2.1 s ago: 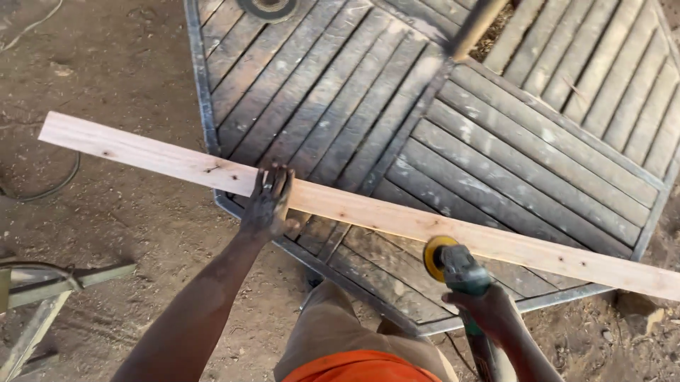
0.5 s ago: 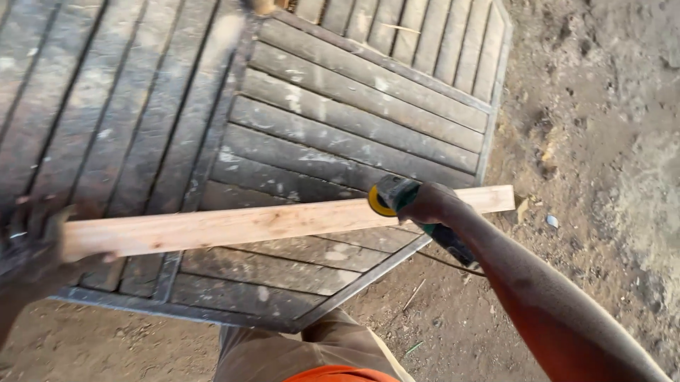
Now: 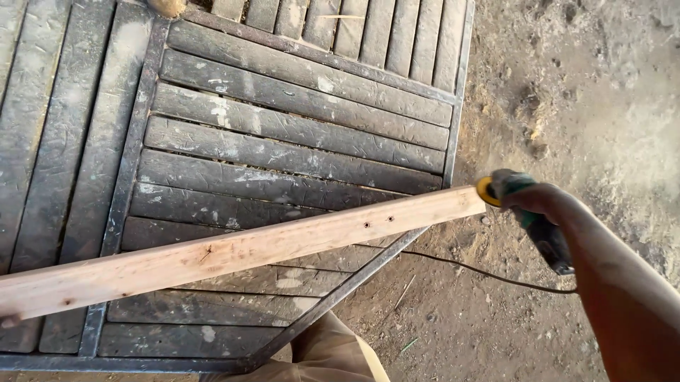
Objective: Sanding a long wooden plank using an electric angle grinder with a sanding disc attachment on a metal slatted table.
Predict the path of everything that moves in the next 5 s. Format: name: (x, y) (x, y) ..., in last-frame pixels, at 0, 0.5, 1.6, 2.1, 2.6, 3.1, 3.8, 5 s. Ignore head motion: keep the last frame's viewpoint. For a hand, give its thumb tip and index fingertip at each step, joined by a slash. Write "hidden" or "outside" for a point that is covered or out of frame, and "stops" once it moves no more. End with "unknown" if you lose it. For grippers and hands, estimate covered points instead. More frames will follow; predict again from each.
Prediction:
long pale wooden plank: hidden hidden outside outside (68, 241) (110, 240) (141, 241) (143, 252)
green angle grinder with yellow sanding disc: (528, 214) (530, 265) (81, 266) (118, 242) (267, 248) (435, 230) (557, 253) (413, 240)
right hand: (505, 212)/(512, 204) (502, 255)/(524, 257) (27, 287)/(92, 264) (59, 261)/(120, 230) (226, 267)/(270, 238) (412, 237)/(422, 223) (532, 245)/(553, 246) (402, 263)/(414, 246)

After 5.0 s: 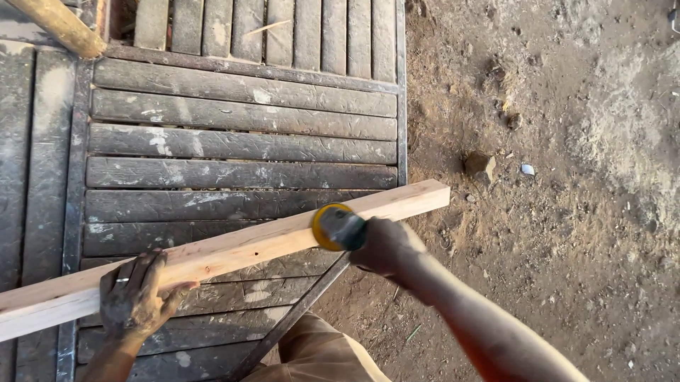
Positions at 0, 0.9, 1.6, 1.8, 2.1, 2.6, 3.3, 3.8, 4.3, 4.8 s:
long pale wooden plank: (90, 293) (67, 280) (35, 266) (60, 299) outside outside (8, 314) (56, 309) (112, 295) (116, 298)
green angle grinder with yellow sanding disc: (361, 238) (480, 273) (390, 311) (360, 323) (260, 325) (87, 306) (205, 304) (330, 285) (453, 274) (531, 300)
left hand: (196, 284)/(164, 253) (190, 259)/(160, 231) (174, 252)/(165, 209) (187, 291)/(175, 250) outside outside outside (209, 256)/(195, 248) (187, 263)/(200, 252) (159, 250)/(172, 248)
right hand: (352, 262)/(365, 243) (453, 264)/(470, 271) (362, 313)/(384, 322) (328, 327)/(353, 337) (228, 336)/(256, 326) (25, 332)/(87, 305) (160, 326)/(208, 294) (298, 302)/(325, 280) (432, 287)/(444, 277) (504, 291)/(505, 272)

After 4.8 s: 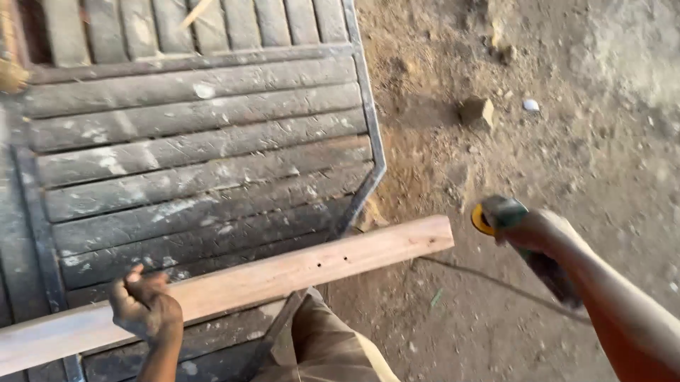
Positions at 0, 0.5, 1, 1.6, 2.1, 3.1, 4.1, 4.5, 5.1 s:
long pale wooden plank: (90, 327) (48, 338) (59, 335) (23, 349) (30, 345) outside (34, 345) (59, 333) (44, 342)
green angle grinder with yellow sanding disc: (526, 242) (389, 271) (153, 309) (193, 270) (196, 267) (220, 316) (384, 271) (512, 256) (453, 287)
left hand: (124, 271)/(141, 265) (48, 311)/(49, 308) outside outside outside outside outside (7, 331)/(10, 335) (20, 316)/(32, 313)
right hand: (496, 239)/(495, 218) (364, 285)/(376, 280) (109, 338)/(146, 303) (161, 298)/(193, 271) (154, 298)/(203, 271) (174, 344)/(223, 309) (359, 278)/(373, 263) (483, 249)/(497, 247) (428, 276)/(446, 286)

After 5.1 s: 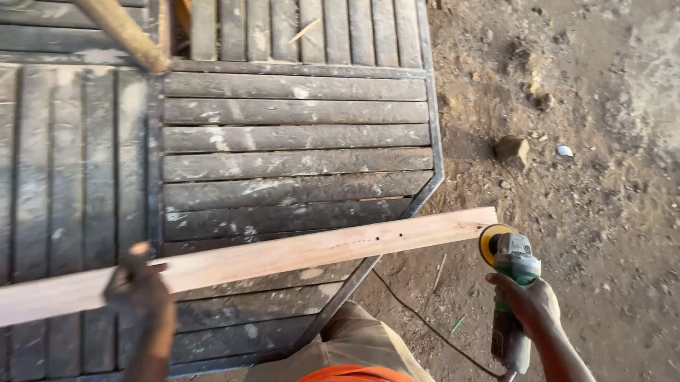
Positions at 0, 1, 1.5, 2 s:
long pale wooden plank: (149, 281) (118, 318) stops
green angle grinder with yellow sanding disc: (512, 292) (396, 343) (376, 346) (347, 327)
left hand: (139, 254)/(146, 254) (80, 309)/(159, 325) (76, 321)/(186, 269) (146, 313)/(220, 287)
right hand: (489, 279)/(504, 293) (368, 338)/(384, 346) (346, 345)/(370, 355) (308, 332)/(347, 325)

